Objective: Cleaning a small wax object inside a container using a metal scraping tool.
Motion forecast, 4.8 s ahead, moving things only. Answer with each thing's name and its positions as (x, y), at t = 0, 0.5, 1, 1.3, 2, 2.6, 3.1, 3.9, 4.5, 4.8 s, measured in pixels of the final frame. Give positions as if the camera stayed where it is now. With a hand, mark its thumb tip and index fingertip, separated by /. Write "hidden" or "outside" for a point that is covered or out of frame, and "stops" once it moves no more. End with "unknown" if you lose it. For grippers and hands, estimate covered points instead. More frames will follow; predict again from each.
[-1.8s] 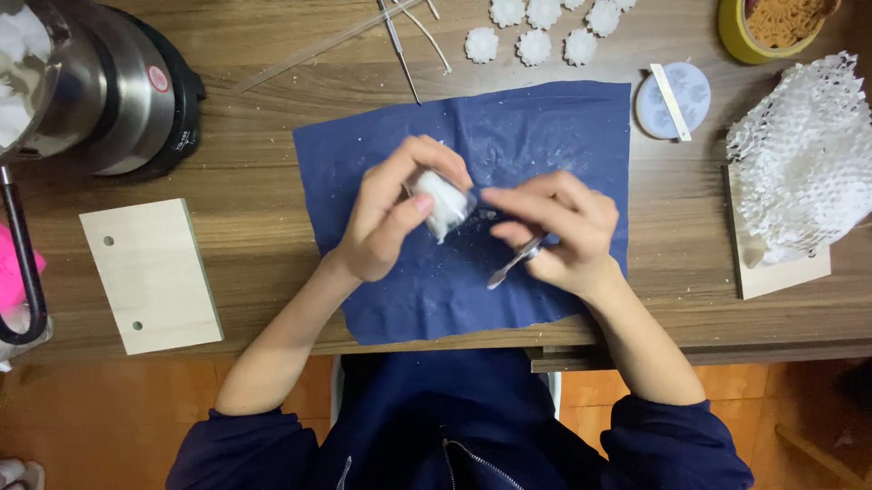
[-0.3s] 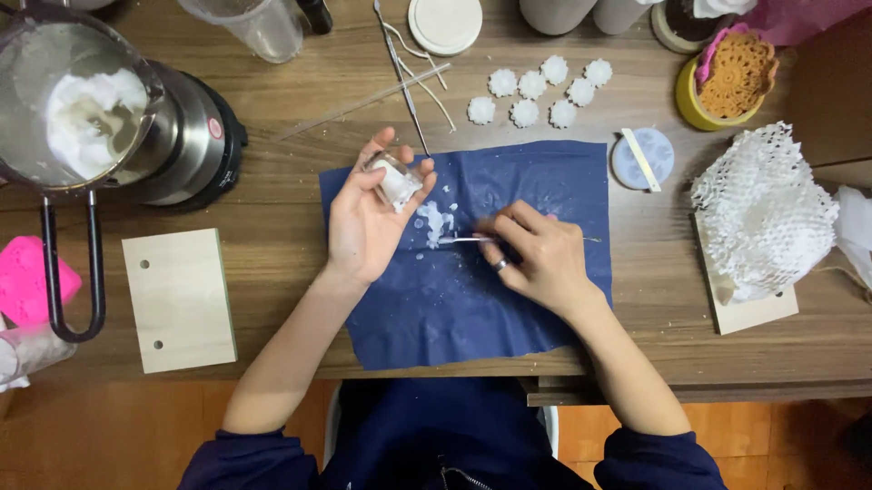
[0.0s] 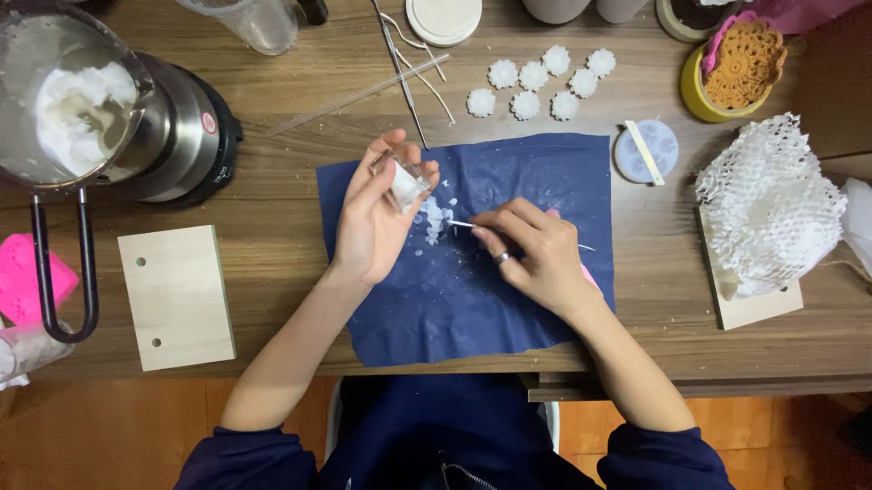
small clear glass container with white wax: (403, 184) (416, 187) (428, 202) (439, 211) (439, 217) (437, 217) (436, 214) (450, 214) (446, 214) (438, 212)
thin metal scraping tool: (518, 235) (503, 231) (500, 240) (499, 242) (497, 242) (495, 242) (494, 242) (501, 244) stops
left hand: (391, 162)/(404, 135) (411, 180)/(418, 138) (431, 203)/(423, 138) (477, 236)/(451, 154) (471, 235)/(457, 204) (469, 233)/(457, 206) (455, 226)/(452, 204) (473, 235)/(473, 172) (466, 239)/(468, 184) (454, 235)/(455, 182)

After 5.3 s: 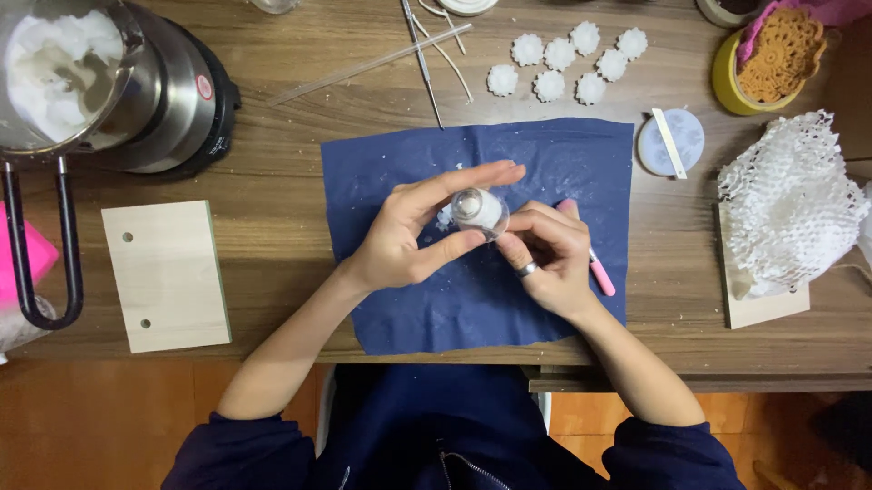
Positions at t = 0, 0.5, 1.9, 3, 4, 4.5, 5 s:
small clear glass container with white wax: (478, 212) (478, 216) (476, 215) (440, 184) (450, 192) (453, 205) (453, 212)
thin metal scraping tool: (523, 242) (524, 245) (524, 244) (530, 224) (526, 226) (527, 231) (527, 236)
left hand: (495, 238)/(507, 166) (496, 251)/(506, 190) (495, 261)/(502, 177) (433, 165)/(448, 108) (473, 221)/(451, 175) (483, 233)/(466, 198) (481, 237)/(462, 203)
right hand: (495, 232)/(492, 236) (498, 237)/(497, 244) (496, 238)/(492, 240) (510, 214)/(506, 210) (515, 220)/(515, 213) (519, 225)/(517, 216) (520, 226)/(518, 222)

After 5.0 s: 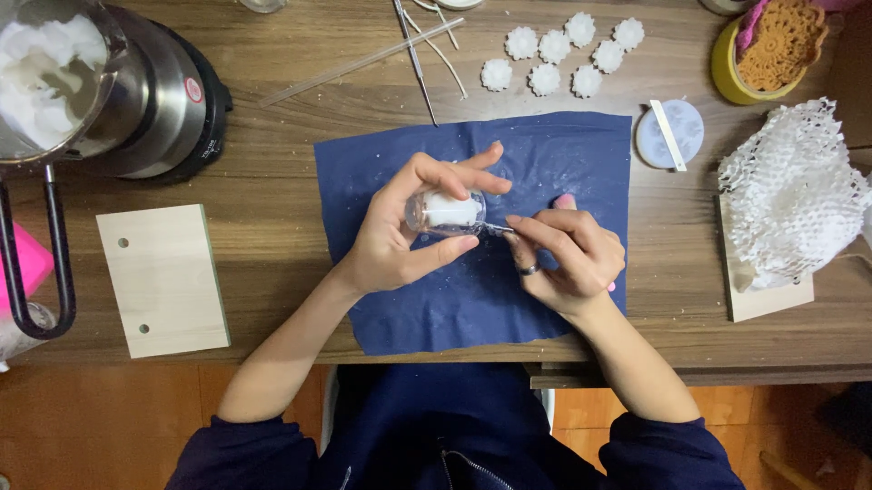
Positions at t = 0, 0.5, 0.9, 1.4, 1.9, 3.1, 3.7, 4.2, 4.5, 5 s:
small clear glass container with white wax: (446, 212) (442, 218) (448, 221) (426, 203) (421, 214) (381, 189) (404, 199) (416, 213) (442, 223) (463, 204)
thin metal scraping tool: (523, 234) (521, 238) (518, 244) (539, 232) (537, 226) (487, 233) (490, 241) (490, 247) (497, 248) (518, 237)
left hand: (475, 237)/(454, 203) (469, 242)/(455, 206) (473, 247)/(463, 210) (447, 229)/(436, 180) (470, 214)/(471, 202) (369, 131)/(383, 138) (353, 145)/(404, 147) (365, 169)/(422, 169) (422, 199)/(471, 184) (435, 166)/(444, 148)
right hand: (516, 224)/(514, 220) (520, 227)/(517, 225) (514, 234)/(507, 232) (527, 226)/(528, 220) (526, 219)/(525, 216) (471, 228)/(465, 226) (478, 236)/(468, 231) (478, 242)/(468, 237) (482, 242)/(472, 237) (505, 228)/(500, 220)

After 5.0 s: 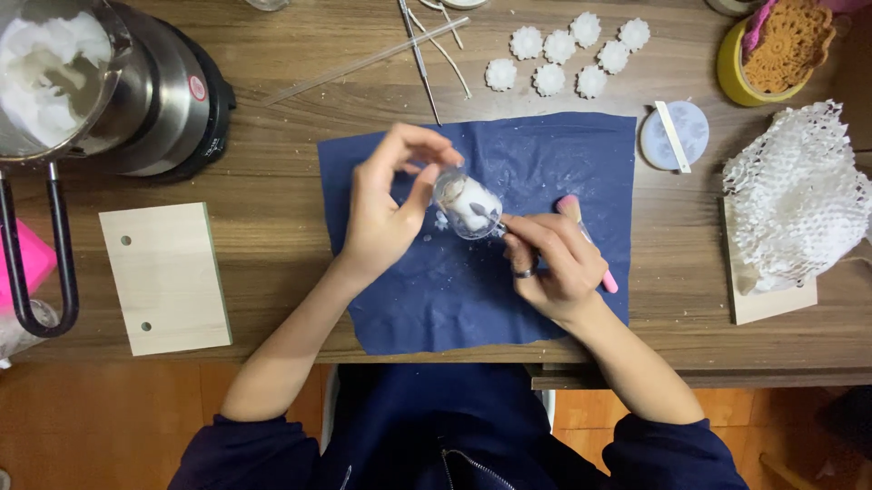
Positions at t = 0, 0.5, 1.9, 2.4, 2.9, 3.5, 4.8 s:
small clear glass container with white wax: (467, 204) (476, 205) (472, 210) (465, 209) (469, 213) (451, 214) (477, 201)
thin metal scraping tool: (522, 238) (526, 243) (528, 240) (519, 256) (530, 237) (513, 245) (528, 236)
left hand: (439, 166)/(448, 148) (492, 235)/(498, 165) (480, 236)/(492, 184) (466, 235)/(486, 184) (477, 238)/(490, 187) (487, 237)/(481, 173) (497, 229)/(494, 174)
right hand: (509, 229)/(504, 220) (512, 232)/(506, 226) (518, 227)/(511, 220) (492, 243)/(486, 236) (515, 224)/(506, 215) (498, 235)/(489, 230) (512, 223)/(503, 220)

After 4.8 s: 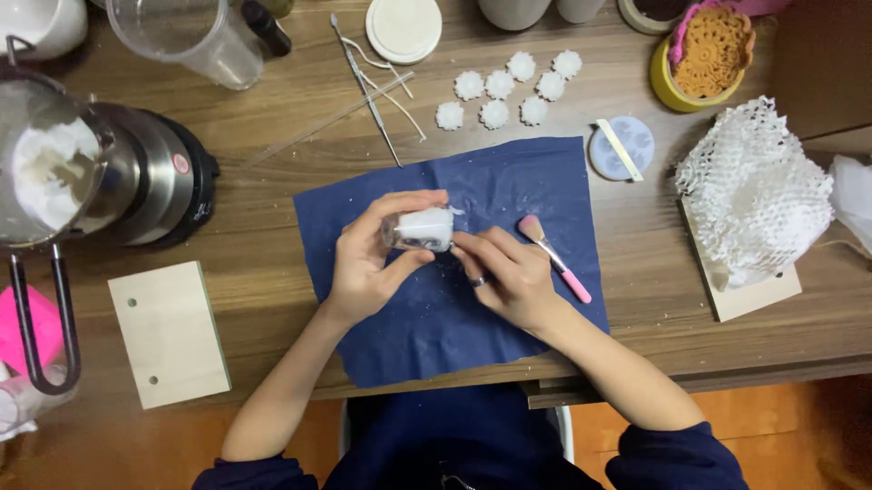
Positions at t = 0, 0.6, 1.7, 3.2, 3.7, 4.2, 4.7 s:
small clear glass container with white wax: (418, 229) (423, 225) (419, 220) (382, 196) (378, 193) (392, 201) (421, 228)
left hand: (441, 252)/(431, 202) (442, 250)/(422, 199) (431, 244)/(415, 199) (345, 188)/(388, 176) (365, 196)/(376, 167) (408, 224)/(384, 174) (440, 258)/(422, 200)
right hand: (458, 244)/(449, 242) (460, 244)/(451, 239) (465, 234)/(456, 232) (436, 264)/(452, 243) (445, 249)/(452, 244) (453, 240)/(451, 234) (455, 255)/(451, 254)

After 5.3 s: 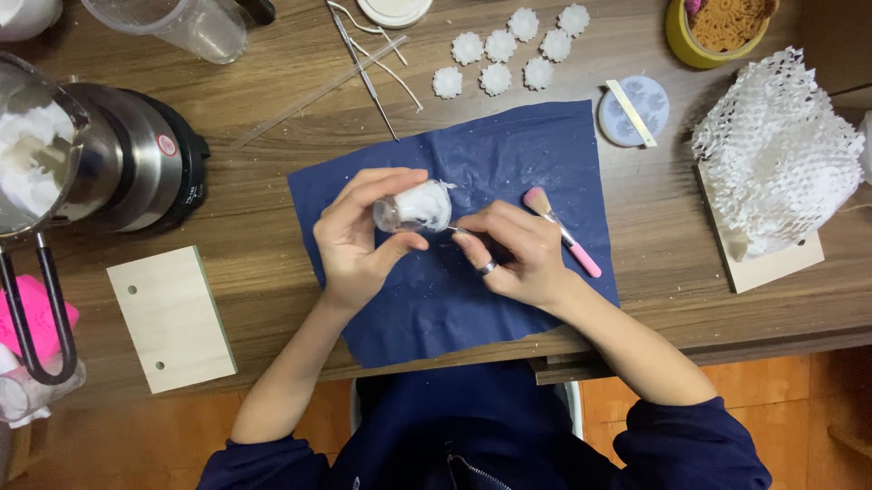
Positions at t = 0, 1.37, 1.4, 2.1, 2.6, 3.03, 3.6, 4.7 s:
small clear glass container with white wax: (413, 208) (430, 224) (430, 225) (429, 210) (423, 212) (383, 193) (438, 222) (402, 194)
thin metal scraping tool: (477, 238) (482, 231) (482, 231) (484, 216) (483, 222) (488, 214) (492, 231) (494, 222)
left hand: (431, 241)/(413, 179) (435, 251)/(421, 201) (433, 251)/(421, 201) (410, 214)/(422, 161) (395, 203)/(407, 156) (400, 212)/(383, 154) (468, 238)/(455, 178) (405, 191)/(395, 150)
right hand: (456, 232)/(452, 232) (457, 232)/(457, 234) (458, 231)/(457, 234) (464, 216)/(461, 209) (463, 223)/(459, 216) (466, 212)/(462, 205) (455, 236)/(462, 198) (461, 218)/(454, 214)

